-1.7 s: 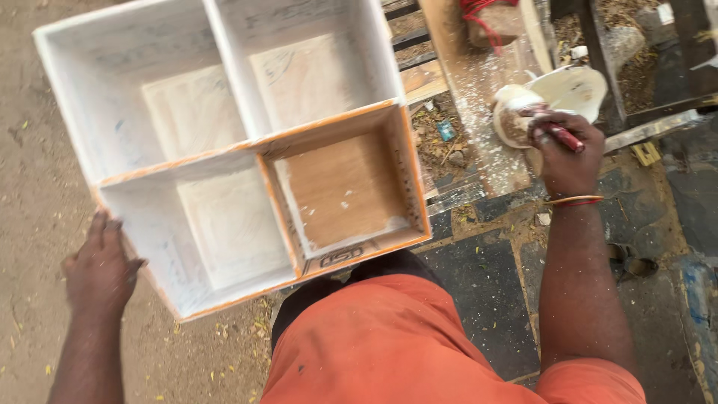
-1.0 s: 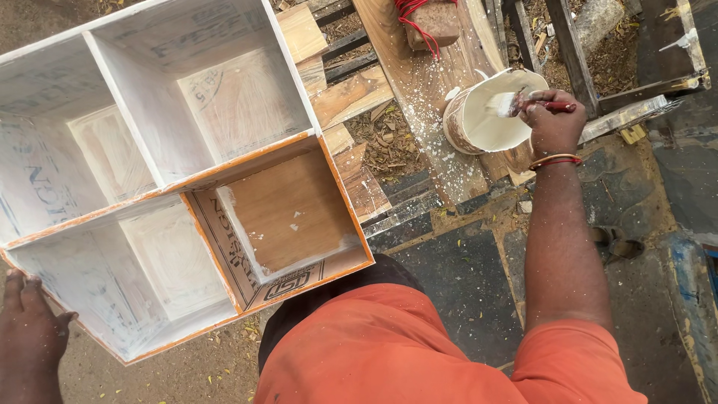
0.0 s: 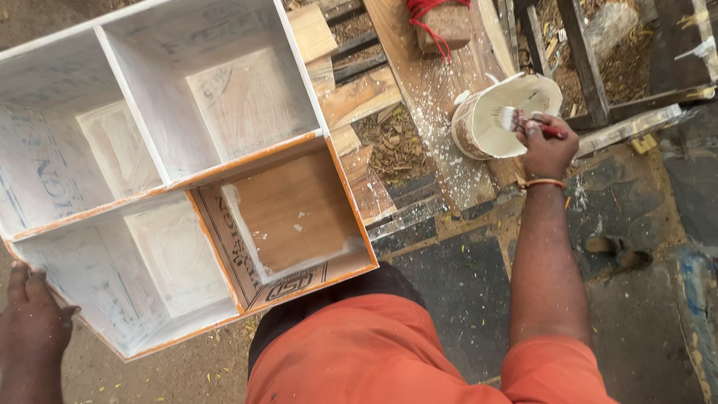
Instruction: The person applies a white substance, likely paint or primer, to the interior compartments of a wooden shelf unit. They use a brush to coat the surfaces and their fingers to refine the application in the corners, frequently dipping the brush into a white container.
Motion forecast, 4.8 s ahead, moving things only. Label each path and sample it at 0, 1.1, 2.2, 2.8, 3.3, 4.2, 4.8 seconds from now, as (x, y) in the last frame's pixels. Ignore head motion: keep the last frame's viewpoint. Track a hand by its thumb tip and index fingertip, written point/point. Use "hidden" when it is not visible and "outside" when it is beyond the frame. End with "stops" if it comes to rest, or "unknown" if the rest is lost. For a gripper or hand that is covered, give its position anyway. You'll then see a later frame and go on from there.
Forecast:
red-handled paintbrush: (532, 125) (350, 203) (272, 181) (334, 160) hidden hidden (324, 148)
left hand: (77, 299)/(33, 262) (98, 274)/(67, 237) (78, 276)/(70, 247) (91, 280)/(70, 243) (94, 276)/(72, 241) (104, 277)/(68, 238) (99, 277)/(66, 238)
right hand: (529, 115)/(535, 108) (375, 203)/(368, 199) (280, 198)/(266, 192) (328, 175)/(333, 170) (323, 166)/(329, 159) (311, 161)/(317, 156) (322, 152)/(325, 149)

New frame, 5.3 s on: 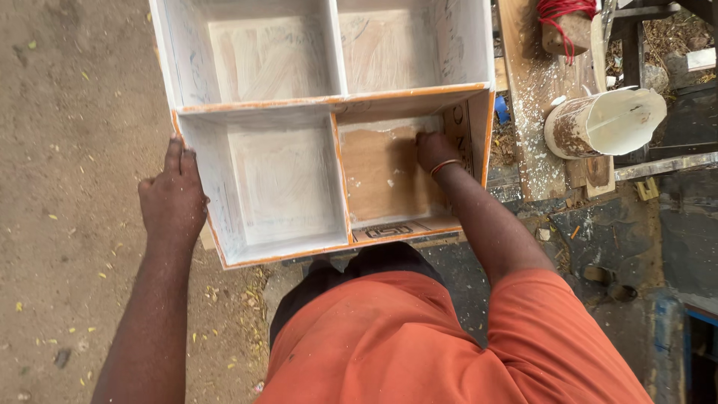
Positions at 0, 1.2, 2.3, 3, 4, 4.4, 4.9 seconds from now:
red-handled paintbrush: hidden hidden (447, 194) (589, 209) (634, 94) (665, 111) (664, 127)
left hand: (194, 196)/(187, 157) (194, 187)/(193, 160) (202, 218)/(179, 171) (372, 303)/(340, 232) (325, 273)/(294, 265) (365, 243)/(339, 220) (365, 249)/(349, 221)
right hand: (417, 145)/(419, 147) (427, 192)/(435, 190) (445, 197)/(445, 189) (593, 216)/(607, 206) (637, 99)/(638, 90) (673, 116)/(684, 112) (688, 145)/(686, 133)

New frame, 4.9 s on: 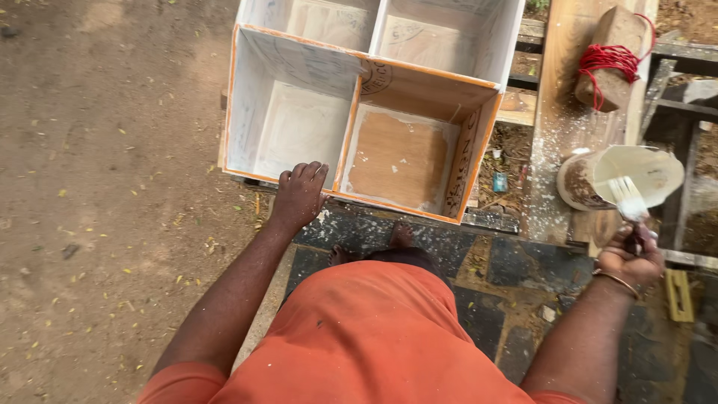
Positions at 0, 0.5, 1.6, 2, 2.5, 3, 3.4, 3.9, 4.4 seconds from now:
red-handled paintbrush: (635, 215) (532, 128) (412, 121) (424, 118) (440, 114) (454, 80) (449, 100) (410, 102) (412, 94)
left hand: (325, 201)/(323, 167) (332, 205)/(337, 171) (334, 201)/(337, 179) (338, 195)/(338, 182) (337, 190)/(337, 174) (338, 191)/(338, 171) (333, 192)/(335, 171) (328, 192)/(326, 174) (322, 193)/(321, 173)
right hand: (652, 239)/(654, 227) (551, 131)/(557, 124) (423, 120)/(423, 126) (418, 124)/(436, 121) (451, 109)/(448, 111) (450, 78)/(455, 84) (458, 137)/(450, 120) (417, 127)/(414, 118) (410, 127)/(409, 118)

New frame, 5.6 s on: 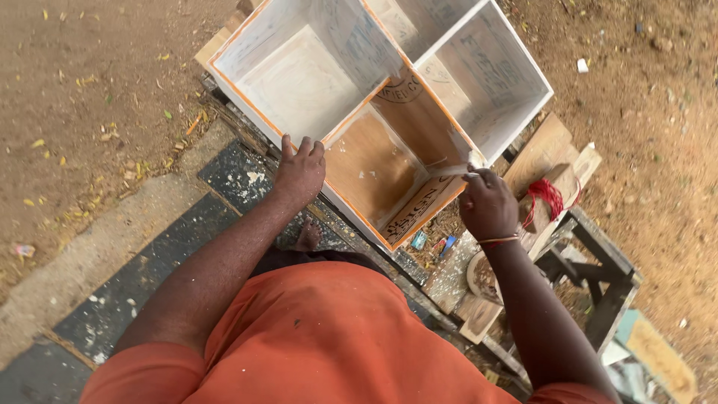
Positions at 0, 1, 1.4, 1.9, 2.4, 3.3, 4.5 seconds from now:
red-handled paintbrush: (475, 169) (528, 264) (539, 270) (538, 289) (537, 313) (428, 127) (395, 89)
left hand: (309, 173)/(313, 161) (322, 179)/(319, 155) (321, 184)/(314, 159) (323, 180)/(316, 162) (337, 177)/(334, 165) (322, 189)/(317, 179) (337, 189)/(327, 178)
right hand: (471, 187)/(468, 181) (525, 262)/(528, 259) (535, 268)/(536, 266) (540, 291)/(543, 289) (555, 335)/(552, 326) (436, 145)/(429, 141) (395, 87)/(399, 90)

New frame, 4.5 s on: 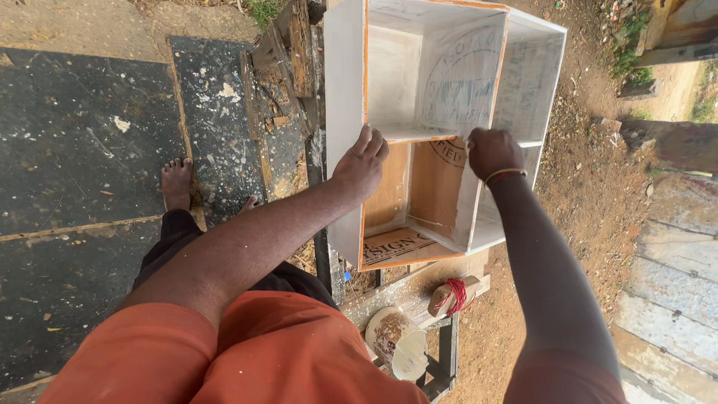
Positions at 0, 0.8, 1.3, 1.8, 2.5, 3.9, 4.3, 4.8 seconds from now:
red-handled paintbrush: (471, 144) (471, 139) (488, 128) (443, 147) (453, 144) (430, 143) (437, 163) (448, 192)
left hand: (355, 181)/(355, 163) (353, 175)/(358, 158) (352, 171)/(357, 156) (355, 174)/(354, 158) (348, 165)/(348, 157) (352, 167)/(351, 157) (357, 165)/(355, 155) (357, 156)/(361, 142)
right hand: (474, 144)/(472, 146) (456, 166)/(459, 157) (484, 138)/(481, 138) (406, 172)/(416, 163) (423, 169)/(438, 159) (401, 173)/(413, 161) (388, 165)/(401, 169) (438, 207)/(433, 200)

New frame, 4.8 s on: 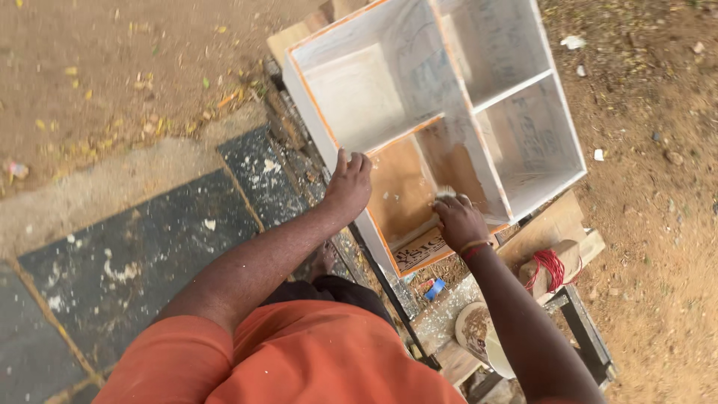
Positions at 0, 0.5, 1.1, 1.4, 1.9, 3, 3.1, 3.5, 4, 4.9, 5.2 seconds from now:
red-handled paintbrush: (447, 199) (465, 128) (445, 98) (474, 117) (477, 124) (478, 347) (474, 342) (513, 400) (491, 388) (527, 279) (469, 202)
left hand: (349, 191)/(348, 178) (357, 195)/(360, 176) (356, 187)/(357, 178) (356, 189)/(355, 182) (354, 186)/(358, 170) (350, 215)/(356, 190) (349, 220)/(355, 190) (341, 219)/(348, 194) (350, 225)/(358, 203) (376, 204)/(380, 188) (367, 213)/(360, 190)
right hand: (441, 216)/(435, 211) (465, 123)/(459, 127) (450, 100)/(444, 101) (472, 121)/(468, 117) (475, 126)/(473, 120) (473, 348)/(478, 344) (470, 343)/(475, 339) outside/(516, 399) (496, 399)/(498, 394) (524, 284)/(528, 274) (463, 218)/(461, 213)

